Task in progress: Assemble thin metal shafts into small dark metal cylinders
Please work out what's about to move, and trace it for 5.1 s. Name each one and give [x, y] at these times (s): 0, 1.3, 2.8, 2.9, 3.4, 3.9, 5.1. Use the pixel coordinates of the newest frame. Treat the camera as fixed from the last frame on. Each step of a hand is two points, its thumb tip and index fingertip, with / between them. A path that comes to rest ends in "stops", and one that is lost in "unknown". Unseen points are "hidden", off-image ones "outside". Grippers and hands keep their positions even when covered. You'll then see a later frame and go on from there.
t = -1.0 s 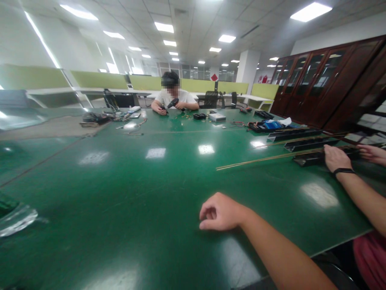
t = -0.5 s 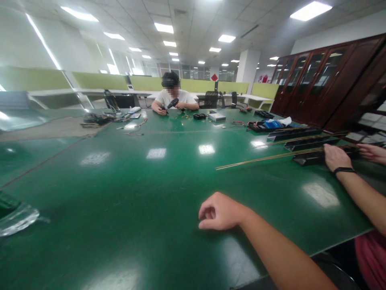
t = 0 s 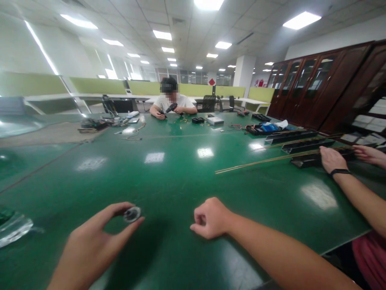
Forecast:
dark metal cylinder with thin shaft: [132, 214] [197, 215] [193, 208] [193, 208] [191, 201] [194, 207] [194, 210]
left hand: [152, 215]/[143, 203] [198, 222]/[200, 213] [193, 212]/[196, 206] [194, 212]/[195, 206] [195, 207]/[193, 198] [197, 212]/[196, 204] [196, 213]/[196, 207]
right hand: [193, 230]/[199, 226] [201, 227]/[210, 221] [204, 223]/[201, 205] [204, 223]/[201, 205] [203, 222]/[199, 195] [204, 221]/[199, 198] [204, 217]/[204, 211]

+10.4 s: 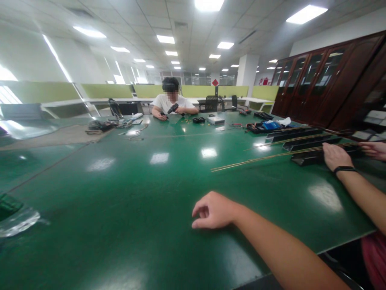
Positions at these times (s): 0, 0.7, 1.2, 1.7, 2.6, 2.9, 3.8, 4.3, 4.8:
dark metal cylinder with thin shaft: hidden hidden [176, 198] [190, 211] [185, 201] [186, 200] [183, 195] stops
right hand: [193, 230]/[194, 220] [194, 225]/[196, 217] [205, 209]/[207, 206] [198, 215]/[196, 209] [192, 194]/[186, 186] [196, 201]/[185, 187] [191, 204]/[188, 192] [195, 200]/[190, 186] [192, 201]/[188, 193]

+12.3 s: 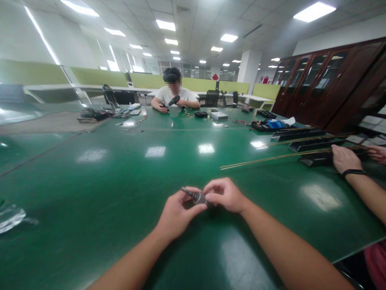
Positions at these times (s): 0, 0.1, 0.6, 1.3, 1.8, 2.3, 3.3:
left hand: [205, 205]/[202, 196] [205, 205]/[201, 197] [197, 199]/[198, 192] [198, 201]/[201, 188] [201, 202]/[200, 194] [200, 201]/[200, 194] [198, 199]/[198, 190]

